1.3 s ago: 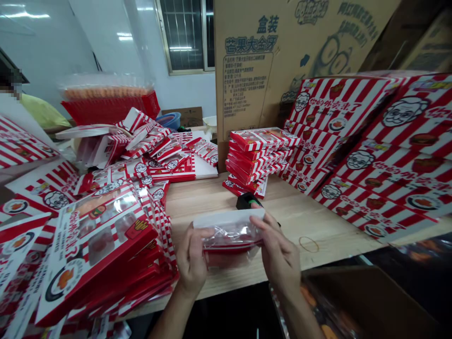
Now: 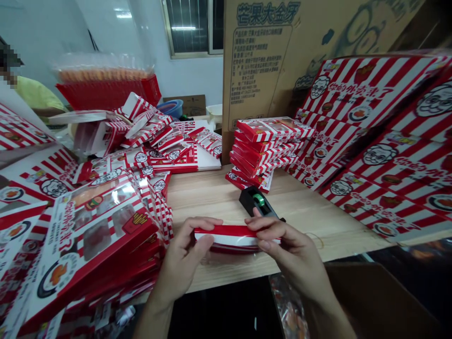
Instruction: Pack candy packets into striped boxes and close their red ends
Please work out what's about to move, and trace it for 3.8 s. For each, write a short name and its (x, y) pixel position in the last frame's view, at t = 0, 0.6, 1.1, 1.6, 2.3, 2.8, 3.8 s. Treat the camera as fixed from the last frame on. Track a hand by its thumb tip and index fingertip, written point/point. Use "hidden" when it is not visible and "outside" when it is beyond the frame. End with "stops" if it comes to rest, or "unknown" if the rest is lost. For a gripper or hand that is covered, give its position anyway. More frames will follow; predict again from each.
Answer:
red-and-white striped candy box: (234, 240) (222, 241) (213, 242) (229, 242) (232, 240) (241, 235) (243, 237)
left hand: (207, 234)/(210, 232) (211, 241)/(216, 237) (206, 250)/(209, 243) (219, 248)/(227, 247) (221, 245)/(221, 232) (219, 238)/(222, 234) (228, 240)/(229, 234)
right hand: (258, 241)/(258, 243) (228, 240)/(224, 240) (232, 244)/(220, 244) (258, 245)/(253, 245) (258, 251)/(245, 244) (283, 209)/(280, 213) (281, 237)/(284, 246)

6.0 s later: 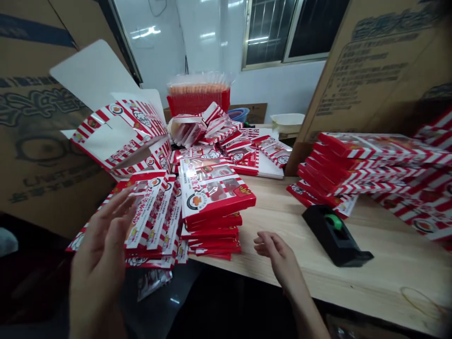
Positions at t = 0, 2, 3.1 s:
red-and-white striped candy box: (214, 186) (283, 151) (306, 149)
stack of closed striped candy boxes: (213, 215) (277, 178) (297, 177)
left hand: (126, 217)/(129, 192) (263, 195)/(257, 190) (264, 210)/(266, 207)
right hand: (262, 232)/(258, 240) (296, 206)/(302, 204) (294, 218)/(300, 215)

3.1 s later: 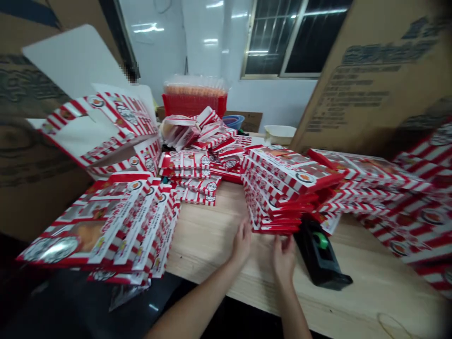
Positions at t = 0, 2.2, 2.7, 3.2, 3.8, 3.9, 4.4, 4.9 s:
bunch of open striped candy boxes: hidden (237, 221) (240, 211) (235, 209) (242, 198) stops
red-and-white striped candy box: hidden (242, 249) (243, 234) (233, 234) (238, 235) (243, 238) (253, 238) (251, 237)
right hand: (278, 233)/(283, 230) (224, 274)/(243, 258) (242, 252)/(252, 237) (250, 247)/(269, 227) (269, 246)/(262, 238) (275, 242)/(278, 228) (267, 253)/(266, 250) (263, 255)/(261, 235)

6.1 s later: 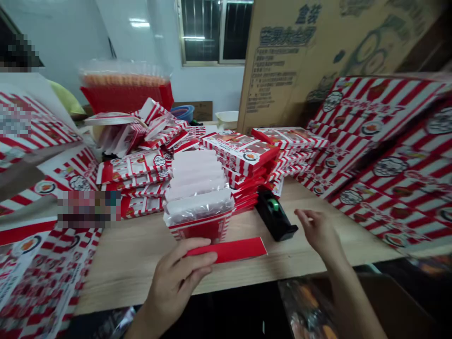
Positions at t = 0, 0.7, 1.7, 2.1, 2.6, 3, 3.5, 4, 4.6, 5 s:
red-and-white striped candy box: (227, 251) (241, 245) (183, 329) (150, 293) (123, 265) stops
red-and-white striped candy box: (200, 218) (200, 218) (200, 218) (202, 222) (202, 232) (197, 241) (197, 240) (196, 242) (202, 243) (210, 240)
left hand: (205, 265)/(215, 256) (221, 259)/(232, 251) (164, 324)/(189, 294) unknown
right hand: (287, 211)/(285, 216) (294, 243)/(293, 251) (254, 241)/(251, 233) (226, 216)/(235, 200) (232, 229)/(227, 222) (228, 231)/(219, 229) (214, 235)/(212, 227) (221, 251)/(208, 247) (289, 219)/(288, 227) (291, 234)/(291, 240)

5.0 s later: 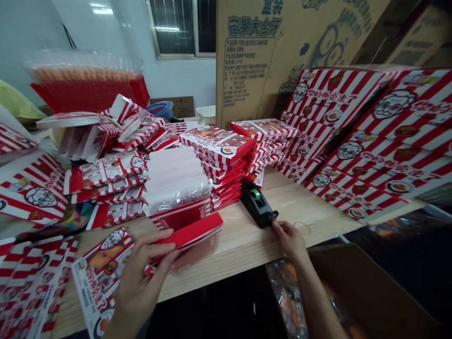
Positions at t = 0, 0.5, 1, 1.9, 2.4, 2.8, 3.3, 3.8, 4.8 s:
red-and-white striped candy box: (189, 240) (191, 245) (189, 245) (59, 324) (93, 270) stops
red-and-white striped candy box: (181, 208) (181, 208) (181, 208) (181, 208) (181, 223) (185, 247) (171, 254) stops
left hand: (167, 251)/(170, 251) (172, 253)/(175, 251) (173, 257)/(177, 252) outside/(48, 331) (158, 229)/(149, 212) (152, 242)/(142, 245) (160, 248)/(168, 226) (164, 254)/(175, 242) (165, 264)/(182, 246)
right hand: (272, 220)/(273, 226) (272, 217)/(272, 226) (190, 255)/(198, 273) (220, 205)/(223, 195) (209, 218)/(211, 199) (216, 235)/(218, 225) (207, 249)/(198, 252) (199, 243)/(193, 239) (215, 243)/(204, 243)

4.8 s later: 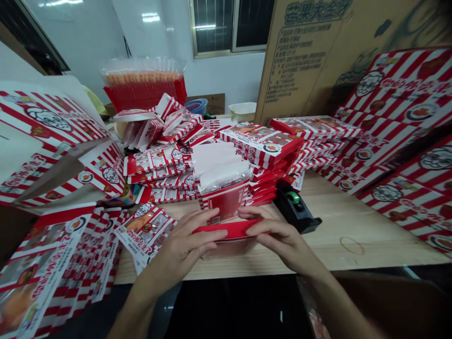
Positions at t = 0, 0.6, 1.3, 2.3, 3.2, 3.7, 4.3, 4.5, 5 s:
red-and-white striped candy box: (227, 234) (254, 233) (254, 230) hidden (148, 234) stops
red-and-white striped candy box: (224, 193) (224, 193) (224, 193) (224, 193) (240, 229) (238, 224) stops
left hand: (211, 243)/(228, 231) (228, 239)/(243, 231) (237, 243)/(249, 234) unknown
right hand: (261, 235)/(249, 233) (321, 220)/(315, 224) (299, 246)/(320, 213) (249, 210)/(252, 197) (268, 232)/(276, 219) (266, 220)/(268, 198) (255, 219)/(254, 212) (255, 217)/(253, 214) (263, 236)/(252, 228)

